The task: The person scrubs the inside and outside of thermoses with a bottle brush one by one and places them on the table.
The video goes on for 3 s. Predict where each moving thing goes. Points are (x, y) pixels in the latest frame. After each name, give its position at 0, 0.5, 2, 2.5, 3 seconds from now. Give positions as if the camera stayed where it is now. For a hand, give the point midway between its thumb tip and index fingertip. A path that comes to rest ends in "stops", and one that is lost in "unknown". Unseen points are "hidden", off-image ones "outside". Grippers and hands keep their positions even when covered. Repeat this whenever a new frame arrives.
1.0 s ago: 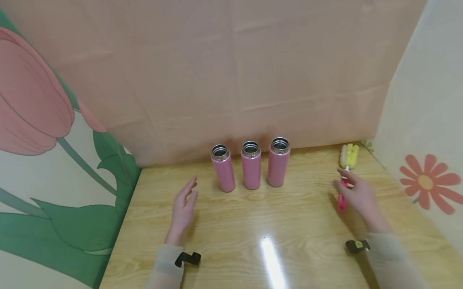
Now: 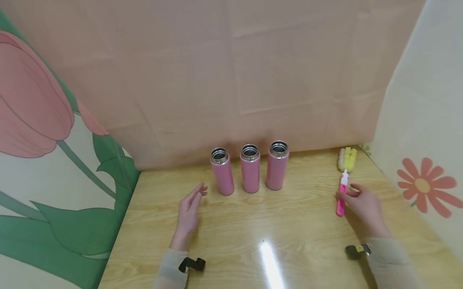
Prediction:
pink-handled yellow sponge bottle brush: (344, 181) (341, 181) (360, 171) (365, 158) (340, 148)
left hand: (210, 188) (209, 188) (212, 184) (218, 176) (226, 169)
right hand: (353, 189) (349, 196) (400, 173) (414, 167) (390, 152)

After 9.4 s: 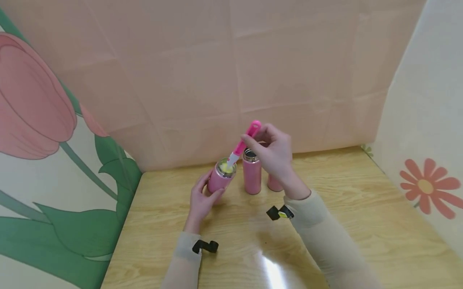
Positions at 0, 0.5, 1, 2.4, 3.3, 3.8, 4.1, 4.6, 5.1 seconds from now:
pink-handled yellow sponge bottle brush: (235, 156) (254, 167) (268, 176) (246, 190) (250, 183) (259, 181) (265, 181) (275, 177) (271, 179)
pink thermos with steel rim: (221, 177) (227, 184) (232, 194) (232, 199) (233, 193) (234, 194) (235, 196) (232, 196) (232, 191)
left hand: (227, 180) (232, 188) (237, 195) (238, 198) (238, 194) (238, 195) (239, 197) (239, 196) (237, 193)
right hand: (255, 138) (286, 146) (306, 158) (268, 179) (281, 167) (294, 165) (301, 164) (313, 158) (309, 164)

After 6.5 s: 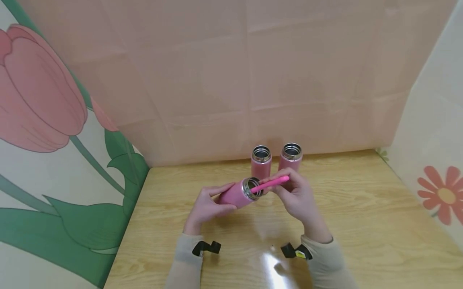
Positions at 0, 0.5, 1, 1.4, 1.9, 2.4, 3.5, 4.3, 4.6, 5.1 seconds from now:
pink-handled yellow sponge bottle brush: (253, 190) (260, 185) (261, 183) (271, 181) (277, 183) (283, 182) (276, 178) (256, 190) (257, 186) (259, 186)
right hand: (279, 183) (282, 174) (288, 169) (306, 164) (317, 165) (327, 169) (315, 166) (283, 183) (281, 177) (281, 176)

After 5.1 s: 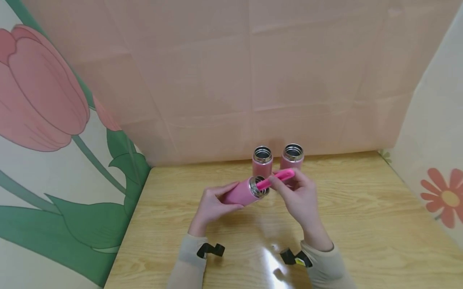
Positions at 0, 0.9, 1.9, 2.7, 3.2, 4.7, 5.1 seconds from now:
pink-handled yellow sponge bottle brush: (260, 186) (275, 181) (283, 178) (298, 175) (313, 173) (302, 169) (302, 167)
pink thermos with steel rim: (244, 193) (240, 193) (233, 191) (228, 189) (229, 191) (238, 194) (238, 193)
left hand: (250, 195) (246, 195) (241, 193) (235, 191) (237, 193) (245, 196) (244, 196)
right hand: (282, 177) (316, 165) (330, 164) (355, 162) (372, 161) (355, 159) (356, 159)

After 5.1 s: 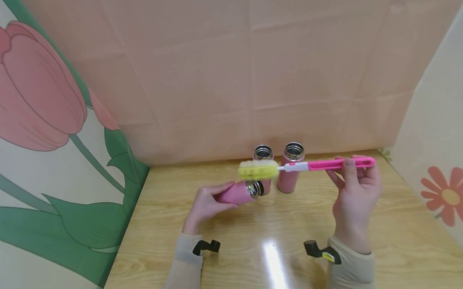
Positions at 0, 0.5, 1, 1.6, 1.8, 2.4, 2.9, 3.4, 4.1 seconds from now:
pink-handled yellow sponge bottle brush: (304, 166) (303, 165) (303, 165) (304, 164) (304, 164) (304, 164) (301, 166) (297, 168) (296, 173)
pink thermos with steel rim: (239, 192) (239, 191) (238, 189) (235, 187) (233, 186) (229, 182) (226, 179) stops
left hand: (245, 195) (244, 195) (242, 193) (240, 190) (239, 189) (234, 187) (232, 184) stops
right hand: (358, 158) (357, 158) (358, 158) (358, 159) (357, 159) (357, 159) (354, 162) (349, 165) (348, 169)

